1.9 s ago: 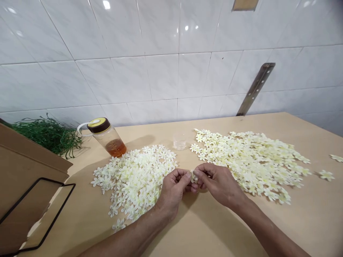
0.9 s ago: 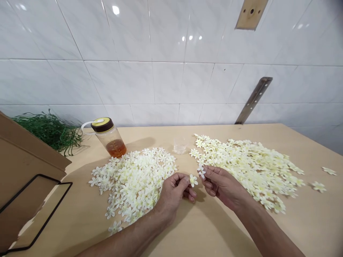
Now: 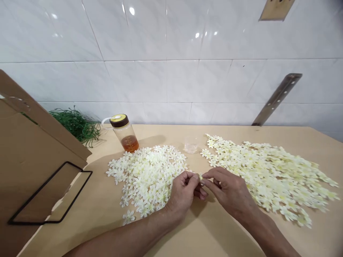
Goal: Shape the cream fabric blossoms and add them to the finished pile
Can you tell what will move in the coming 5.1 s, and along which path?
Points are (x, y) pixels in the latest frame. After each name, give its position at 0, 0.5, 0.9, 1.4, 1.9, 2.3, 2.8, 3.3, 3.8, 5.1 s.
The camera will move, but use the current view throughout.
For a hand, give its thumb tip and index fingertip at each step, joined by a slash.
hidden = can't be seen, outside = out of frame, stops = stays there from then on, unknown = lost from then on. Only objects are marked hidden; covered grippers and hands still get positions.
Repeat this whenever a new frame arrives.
left hand: (200, 174)/(200, 181) (203, 177)/(202, 182) (202, 176)/(201, 182) (204, 177)/(202, 185) (202, 177)/(202, 183) (206, 180)/(202, 182) (204, 178)/(202, 182) (203, 177)/(202, 181) (206, 181)/(201, 179) (204, 182)/(200, 180)
right hand: (205, 180)/(203, 180) (208, 177)/(207, 183) (211, 171)/(213, 184) (208, 175)/(205, 169) (207, 179)/(205, 183) (206, 176)/(205, 186) (207, 178)/(205, 186) (207, 176)/(208, 186) (207, 176)/(209, 185) (205, 179)/(206, 183)

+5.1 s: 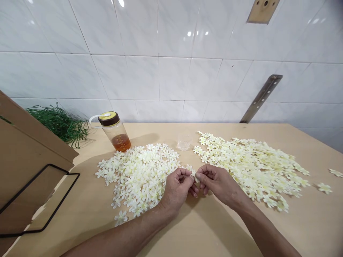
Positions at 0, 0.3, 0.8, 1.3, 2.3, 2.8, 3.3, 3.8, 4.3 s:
right hand: (197, 174)/(198, 179) (204, 167)/(205, 177) (200, 169)/(196, 163) (197, 175)/(197, 177) (200, 169)/(203, 182) (205, 164)/(209, 176) (199, 174)/(199, 175) (201, 169)/(200, 175) (199, 170)/(199, 177)

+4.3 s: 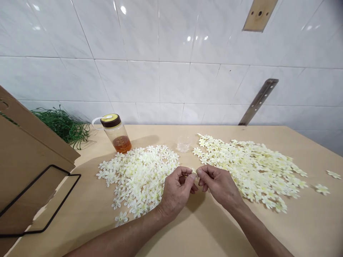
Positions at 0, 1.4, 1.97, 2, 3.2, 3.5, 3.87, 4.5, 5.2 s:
single cream fabric blossom: hidden hidden hidden hidden hidden hidden (201, 166) (201, 166) (190, 164)
left hand: (195, 175)/(193, 174) (193, 173)/(193, 176) (192, 173)/(191, 176) (192, 172)/(191, 175) (193, 171)/(192, 176) (195, 173)/(193, 176) (194, 173)/(192, 175) (196, 177)/(195, 181) (192, 174)/(192, 179)
right hand: (198, 170)/(199, 178) (205, 165)/(204, 168) (197, 175)/(196, 172) (197, 176)/(196, 172) (198, 173)/(197, 178) (198, 172)/(196, 177) (202, 167)/(203, 176) (204, 169)/(203, 170) (199, 173)/(197, 171)

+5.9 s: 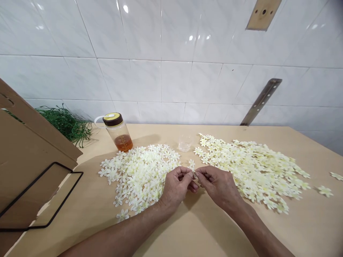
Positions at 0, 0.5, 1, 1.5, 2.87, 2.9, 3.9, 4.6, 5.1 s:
right hand: (200, 174)/(197, 177) (201, 175)/(196, 180) (201, 174)/(198, 181) (201, 174)/(197, 180) (203, 167)/(201, 173) (203, 167)/(201, 173) (206, 165)/(208, 171) (204, 168)/(204, 175) (207, 164)/(209, 172)

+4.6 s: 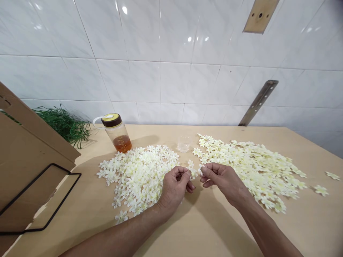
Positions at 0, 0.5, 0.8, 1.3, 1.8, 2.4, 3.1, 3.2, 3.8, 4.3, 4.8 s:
right hand: (202, 168)/(203, 176) (205, 165)/(208, 172) (202, 169)/(199, 167) (198, 175)/(195, 179) (201, 169)/(202, 179) (202, 168)/(203, 172) (198, 175)/(195, 176) (199, 175)/(195, 176) (200, 175)/(198, 182) (197, 176)/(194, 180) (200, 176)/(197, 185)

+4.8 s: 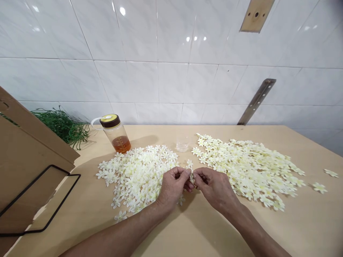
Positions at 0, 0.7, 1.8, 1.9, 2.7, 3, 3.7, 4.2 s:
right hand: (198, 175)/(195, 184) (195, 175)/(193, 177) (202, 166)/(202, 175) (201, 166)/(202, 174) (197, 174)/(195, 178) (198, 176)/(196, 182) (195, 176)/(193, 184) (197, 176)/(195, 186)

